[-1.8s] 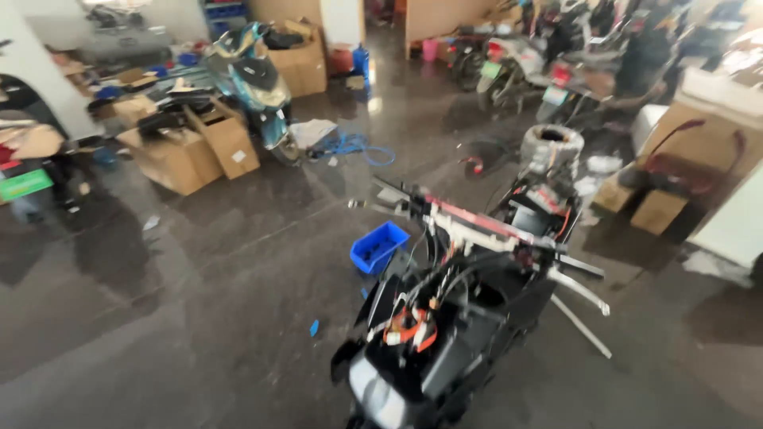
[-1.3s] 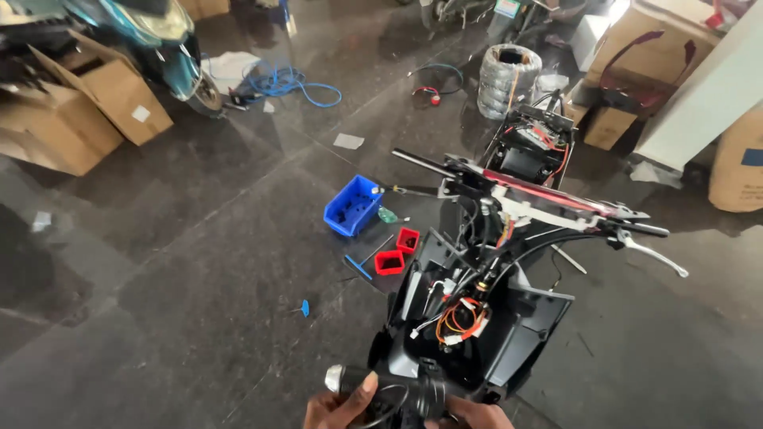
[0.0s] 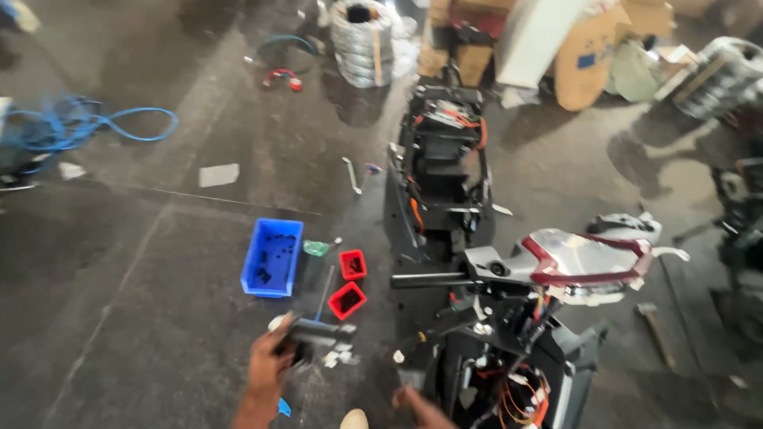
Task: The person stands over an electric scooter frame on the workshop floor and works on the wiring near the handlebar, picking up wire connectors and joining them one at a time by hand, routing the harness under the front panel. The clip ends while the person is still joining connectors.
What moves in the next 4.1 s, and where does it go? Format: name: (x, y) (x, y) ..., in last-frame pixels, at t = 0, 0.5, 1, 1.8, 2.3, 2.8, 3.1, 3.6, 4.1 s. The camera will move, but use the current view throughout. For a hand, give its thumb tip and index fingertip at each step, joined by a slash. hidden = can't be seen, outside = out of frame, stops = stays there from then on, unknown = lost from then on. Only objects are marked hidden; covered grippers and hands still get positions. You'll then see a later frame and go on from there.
black throttle grip with silver end cap and cable: (312, 330) (346, 362) (337, 330) (382, 272) (381, 263) (438, 276) (424, 273) (440, 275) (448, 284)
small black handlebar switch with cable: hidden hidden hidden (541, 356) (587, 388) hidden hidden hidden outside
scooter handlebar with red-trimmed dashboard: (584, 259) (584, 259) (584, 259) (584, 259) (570, 251) (582, 249) stops
left hand: (284, 324)/(288, 342) (328, 348)/(318, 370) (303, 333)/(313, 323) (361, 275)/(357, 294) (357, 338)/(374, 355) (529, 397)/(539, 401) (525, 390)/(533, 388) (539, 383)/(550, 396) (537, 405)/(549, 414)

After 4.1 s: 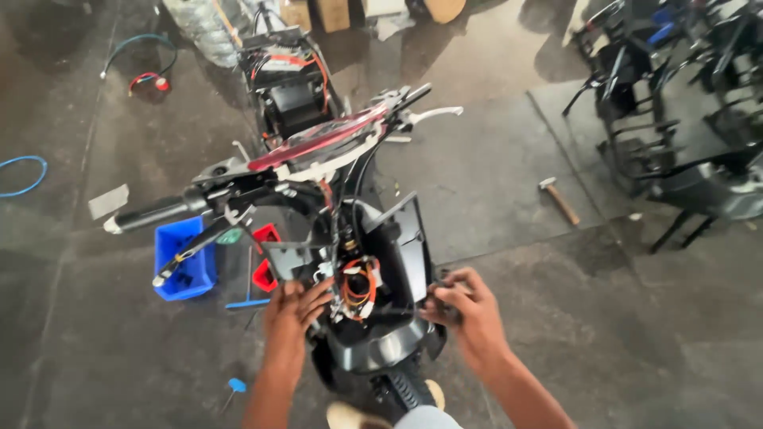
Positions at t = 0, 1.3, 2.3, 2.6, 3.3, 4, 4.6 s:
black throttle grip with silver end cap and cable: (155, 213) hidden (121, 189) (78, 215) (86, 221) stops
small black handlebar switch with cable: (447, 290) (421, 84) (360, 93) (344, 115) stops
scooter handlebar with red-trimmed dashboard: (328, 141) (326, 125) (282, 125) (254, 147) (249, 153) stops
multicolored wire harness with white connectors: (328, 194) (328, 194) (328, 194) (328, 194) (328, 194) (311, 207) (331, 192)
left hand: (291, 290)/(304, 294) (298, 291)/(308, 291) (311, 255)/(313, 251) (305, 252)/(279, 220) (291, 254)/(296, 261) (280, 211)/(284, 213) (288, 202)/(296, 204)
right hand: (443, 294)/(448, 284) (426, 103)/(412, 91) (377, 219)/(397, 177) (346, 278)/(351, 227) (276, 239)/(273, 233) (293, 204)/(283, 195) (306, 193)/(328, 191)

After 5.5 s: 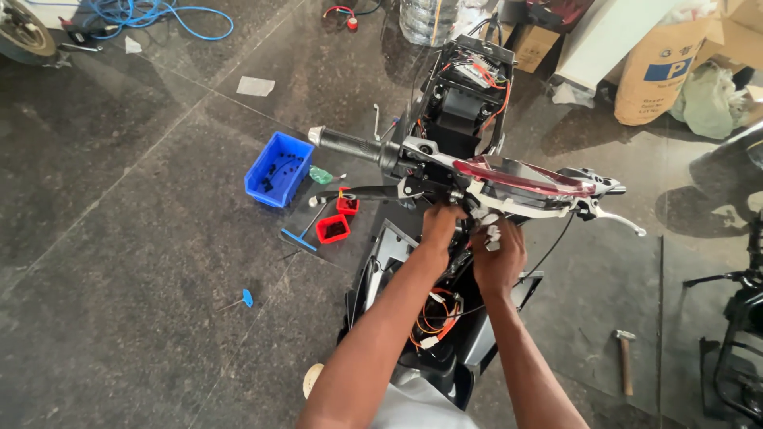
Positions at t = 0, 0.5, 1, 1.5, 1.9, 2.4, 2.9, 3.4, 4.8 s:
left hand: (459, 210)/(454, 205) (454, 210)/(452, 206) (457, 216)/(453, 215) (458, 218)/(455, 212) (458, 219)/(456, 210) (459, 217)/(458, 210) (471, 220)/(469, 214) (470, 218)/(464, 210) (439, 213)/(451, 218)
right hand: (483, 231)/(484, 226) (482, 213)/(501, 219) (489, 223)/(504, 216) (487, 207)/(501, 208) (473, 201)/(501, 200) (479, 207)/(504, 192) (494, 204)/(524, 210) (498, 206)/(538, 208) (464, 207)/(476, 216)

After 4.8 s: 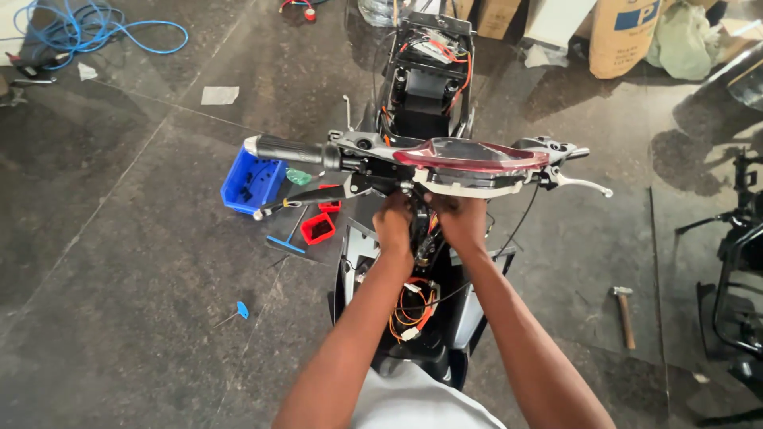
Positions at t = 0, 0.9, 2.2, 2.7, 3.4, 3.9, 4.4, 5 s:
scooter handlebar with red-trimmed dashboard: (470, 158) (470, 158) (493, 150) (484, 158) stops
multicolored wire harness with white connectors: (434, 217) (456, 198) (448, 208) stops
left hand: (400, 207)/(413, 210) (412, 173)/(427, 178) (530, 206)/(536, 183) (521, 202)/(507, 185) (504, 192)/(487, 188) (492, 188)/(476, 183) (480, 185)/(466, 177) (467, 194)/(457, 182)
right hand: (419, 198)/(433, 206) (443, 230)/(433, 224) (525, 196)/(524, 184) (503, 190)/(492, 196) (499, 202)/(498, 197) (518, 191)/(507, 190) (488, 209)/(497, 189) (494, 207)/(490, 195)

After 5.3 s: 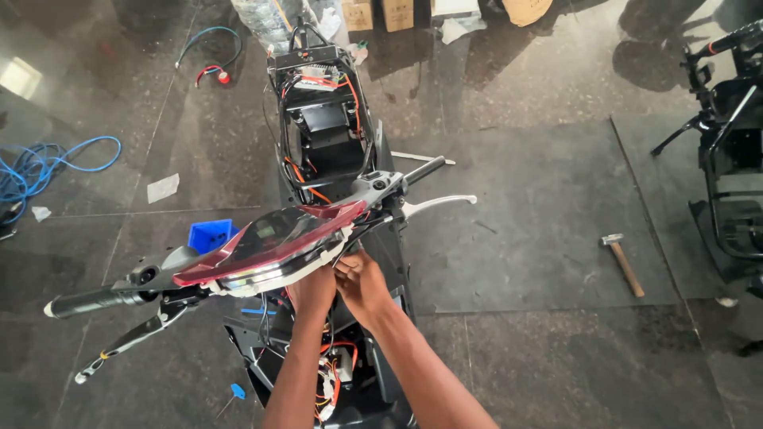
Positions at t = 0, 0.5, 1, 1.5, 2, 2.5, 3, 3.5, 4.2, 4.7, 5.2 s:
scooter handlebar with red-trimmed dashboard: (274, 244) (274, 244) (274, 244) (274, 244) (274, 244) (274, 244) (277, 235) (259, 241) (270, 242) stops
left hand: (315, 260)/(306, 250) (315, 264)/(305, 253) (317, 271)/(310, 260) (340, 266)/(319, 248) (337, 267)/(334, 273) (351, 278)/(352, 284) (361, 320)/(356, 306) (361, 423)/(368, 401) (254, 404)/(262, 396) (293, 387)/(286, 390) (292, 404)/(299, 399)
right hand: (337, 257)/(346, 262) (329, 301)/(326, 280) (329, 284)/(327, 275) (353, 265)/(348, 255) (354, 268)/(350, 252) (378, 267)/(369, 240) (344, 266)/(337, 260) (340, 307)/(333, 322) outside (372, 388)/(366, 351) (389, 374)/(395, 364)

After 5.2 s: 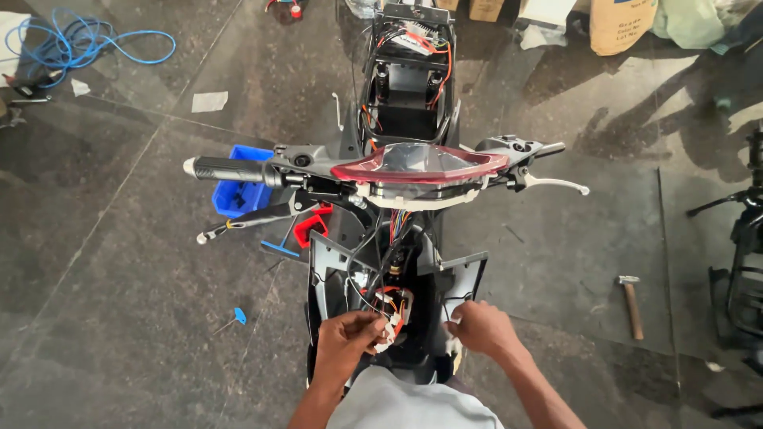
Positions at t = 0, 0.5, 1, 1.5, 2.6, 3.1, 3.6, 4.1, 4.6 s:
left hand: (382, 324)/(384, 323) (405, 327)/(405, 324) (377, 322)/(381, 320) (370, 280)/(366, 265) (386, 265)/(388, 259) (381, 265)/(384, 267) (368, 271)/(377, 263) (392, 288)/(393, 281) (367, 289)/(365, 274)
right hand: (453, 329)/(457, 322) (413, 267)/(407, 264) (402, 223)/(418, 217) (405, 227)/(414, 244) (431, 236)/(430, 228) (432, 251)/(429, 250) (421, 239)/(426, 239) (390, 279)/(385, 268) (373, 292)/(359, 279)

